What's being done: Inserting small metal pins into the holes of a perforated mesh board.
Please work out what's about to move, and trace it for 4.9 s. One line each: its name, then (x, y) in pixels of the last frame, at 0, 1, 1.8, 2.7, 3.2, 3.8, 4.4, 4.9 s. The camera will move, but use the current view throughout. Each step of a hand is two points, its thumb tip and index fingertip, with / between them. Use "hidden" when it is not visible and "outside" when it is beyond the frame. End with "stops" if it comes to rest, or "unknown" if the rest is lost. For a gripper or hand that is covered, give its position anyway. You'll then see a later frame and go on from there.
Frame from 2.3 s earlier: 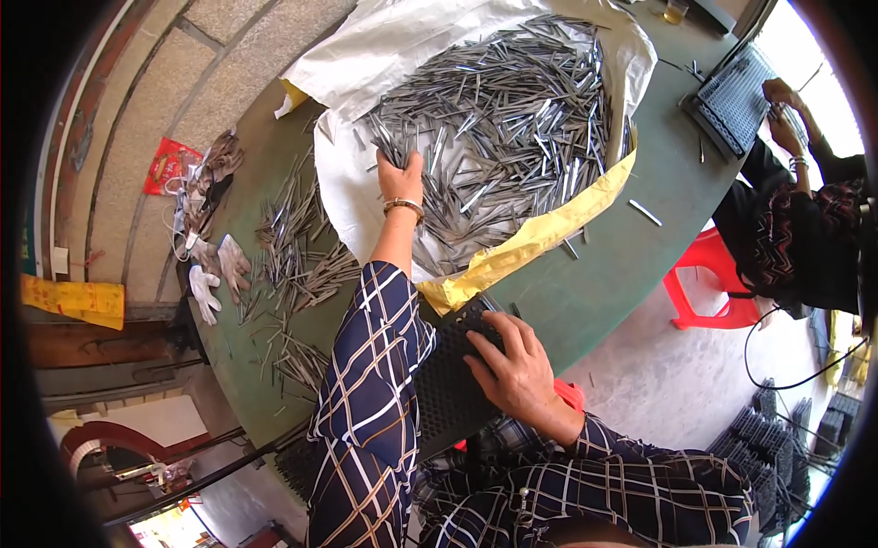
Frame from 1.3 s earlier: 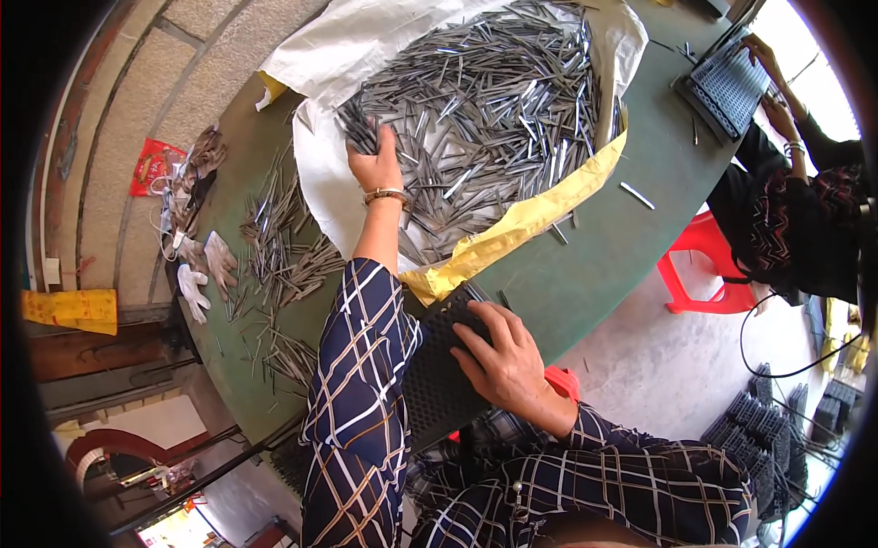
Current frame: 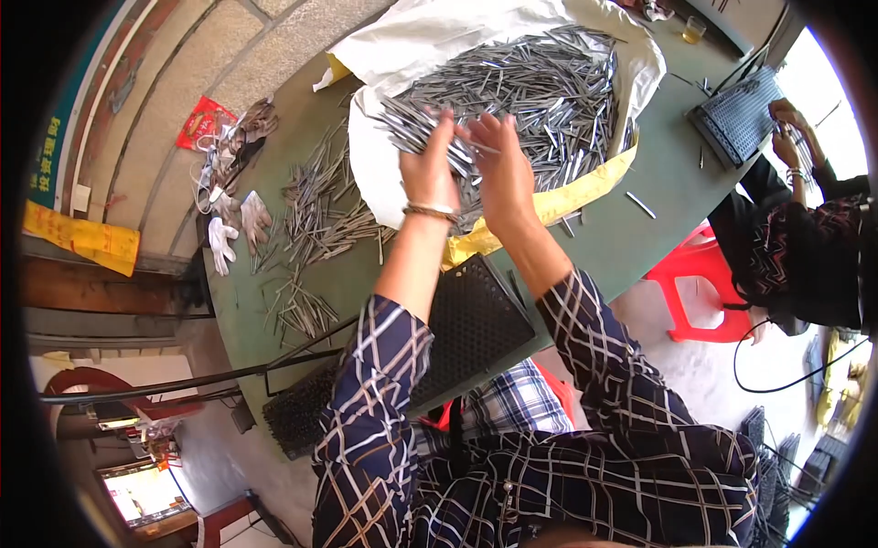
bunch of metal pins: (420, 134) (387, 173) (426, 418) (411, 410) stops
thin metal pin: hidden hidden hidden (401, 375) (361, 332) hidden hidden hidden
thin metal pin: hidden hidden hidden hidden hidden hidden (391, 376) (367, 331)
left hand: (447, 119)/(436, 110) (406, 172)/(394, 156) (443, 425)/(450, 411) (423, 418)/(427, 395) (428, 415)/(430, 398) (430, 420)/(429, 412) stops
right hand: (506, 125)/(477, 122) (428, 152)/(405, 161) (408, 383)/(403, 384) (381, 359)/(390, 353) (354, 328)/(351, 316) (361, 342)/(359, 327) (376, 367)/(383, 357) (362, 329)/(362, 317)

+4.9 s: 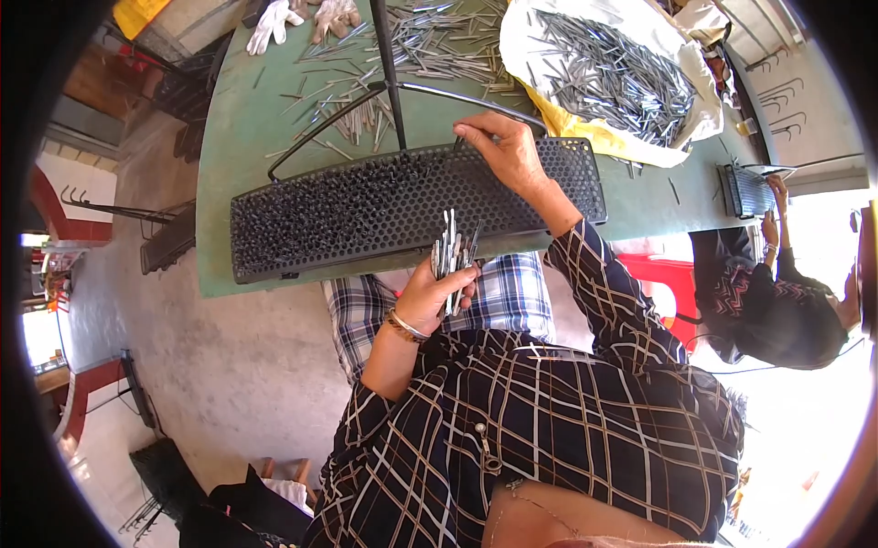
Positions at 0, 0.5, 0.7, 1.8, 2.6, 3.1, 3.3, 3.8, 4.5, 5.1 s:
thin metal pin: hidden hidden hidden hidden hidden hidden hidden (455, 216) (464, 146) hidden
left hand: (472, 271)/(474, 264) (471, 272)/(475, 256) (470, 271)/(474, 255) (469, 260)/(468, 240) (470, 269)/(468, 250) (468, 269)/(466, 248) (467, 267)/(468, 250) (473, 270)/(474, 253) (469, 265)/(470, 250) (464, 266)/(465, 252)
right hand: (461, 135)/(463, 127) (461, 139)/(460, 132) (459, 146)/(458, 137) (463, 202)/(462, 205) (443, 156)/(449, 149) (441, 158)/(448, 148) (442, 156)/(443, 144) (451, 205)/(447, 207) (466, 134)/(462, 124) (463, 142)/(457, 129)

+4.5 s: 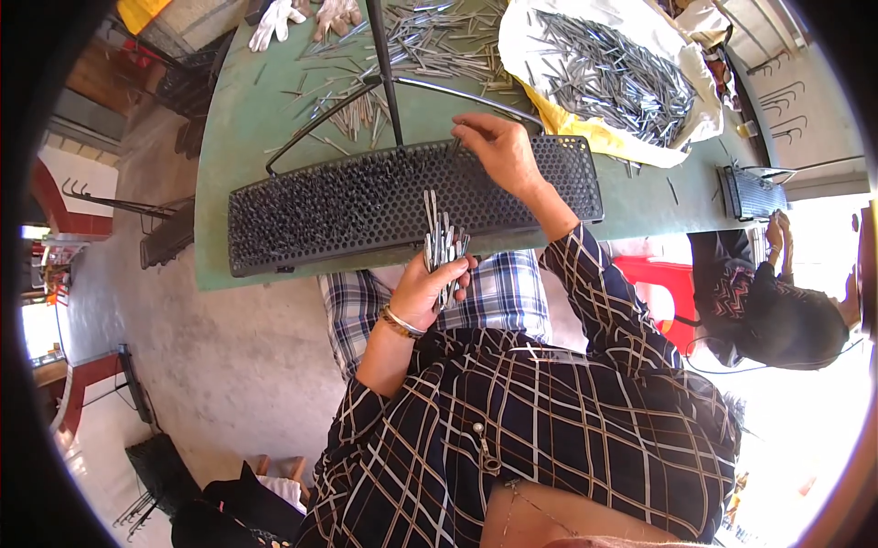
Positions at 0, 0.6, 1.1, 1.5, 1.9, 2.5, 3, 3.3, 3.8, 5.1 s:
bunch of metal pins: (443, 253) (441, 254) (439, 255) (439, 256) (439, 256) (440, 256) (416, 280) (410, 279) (434, 267) (428, 259)
left hand: (463, 262)/(464, 247) (458, 262)/(459, 249) (457, 264)/(457, 251) (458, 265)/(457, 252) (457, 265)/(457, 252) (457, 265)/(462, 256) (436, 290)/(440, 280) (430, 288)/(434, 283) (452, 276)/(456, 268) (446, 263)/(453, 247)
right hand: (462, 131)/(458, 121) (458, 138)/(452, 126) (455, 144)/(449, 126) (452, 147)/(446, 129) (449, 148)/(441, 133) (447, 155)/(441, 141) (447, 250)/(425, 215) (456, 239)/(439, 223) (445, 148)/(442, 129) (442, 188)/(443, 178)

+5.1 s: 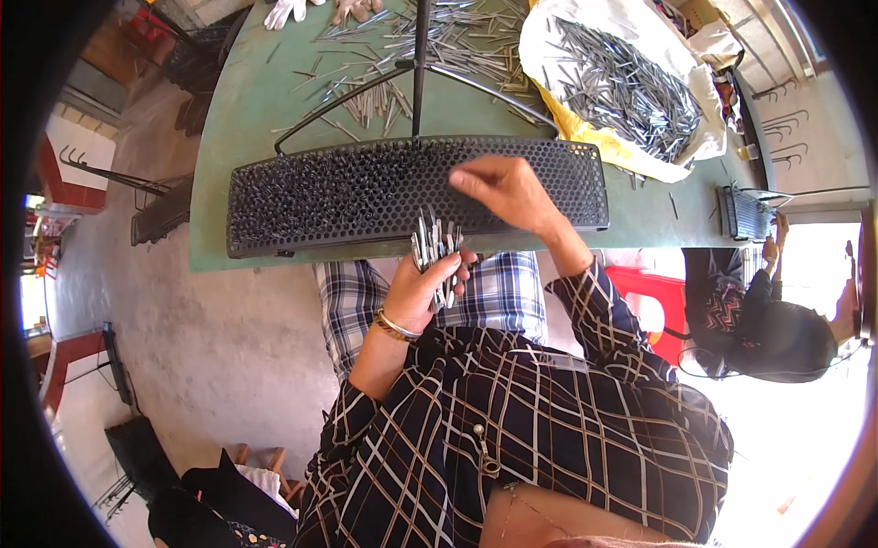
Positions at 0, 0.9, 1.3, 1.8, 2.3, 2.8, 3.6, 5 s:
left hand: (455, 259)/(462, 243) (468, 266)/(474, 257) (465, 266)/(471, 257) (465, 266)/(473, 258) (466, 267)/(473, 258) (464, 268)/(471, 259) (466, 268)/(473, 258) (459, 261)/(465, 249)
right hand: (458, 183)/(458, 173) (460, 170)/(461, 165) (462, 136)/(466, 128) (465, 135)/(468, 129) (455, 149)/(457, 140) (448, 155)/(447, 145) (449, 158)/(449, 150) (463, 160)/(468, 154)

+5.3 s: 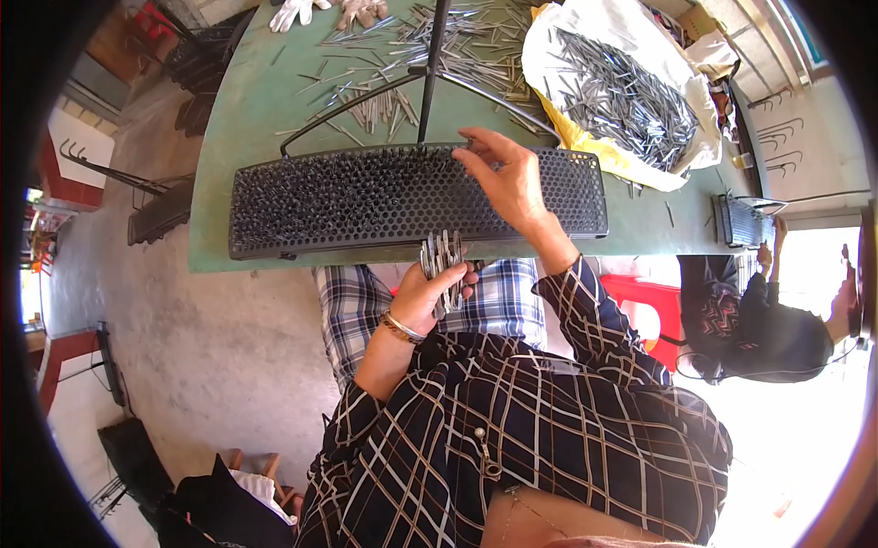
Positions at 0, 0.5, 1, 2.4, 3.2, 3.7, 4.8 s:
thin metal pin: hidden hidden hidden (448, 202) (425, 186) (419, 186) (445, 156)
right hand: (461, 157)/(464, 140) (433, 168)/(434, 151) (448, 217)/(453, 210) (448, 176)/(451, 183) (431, 161)/(433, 155) (421, 181)/(423, 166) (450, 168)/(440, 147)

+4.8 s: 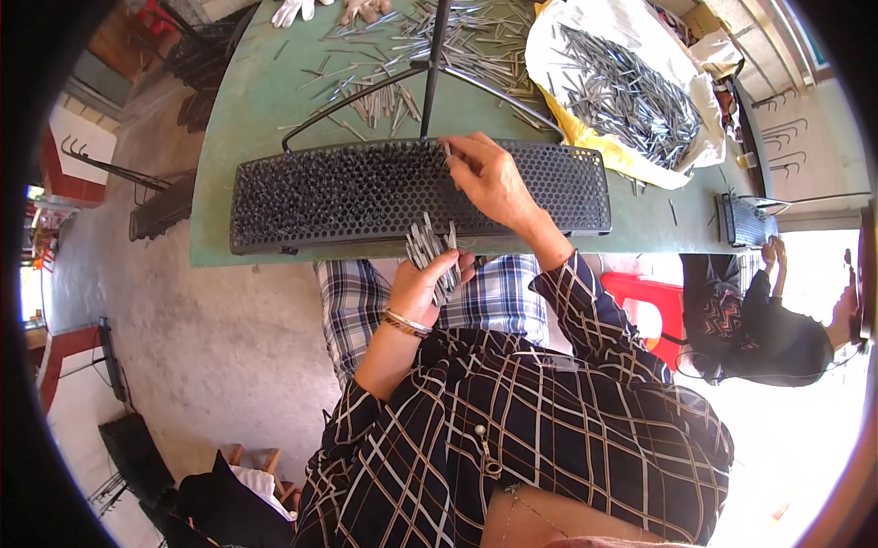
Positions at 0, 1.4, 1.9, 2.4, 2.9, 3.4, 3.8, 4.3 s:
thin metal pin: hidden hidden hidden hidden hidden (446, 212) (428, 174) hidden
right hand: (452, 164)/(443, 142) (447, 214)/(450, 206) (420, 164)/(423, 154) (411, 169)/(414, 157) (420, 180)/(423, 167) (446, 194)/(445, 188) (434, 162)/(439, 149) (423, 177)/(427, 167)

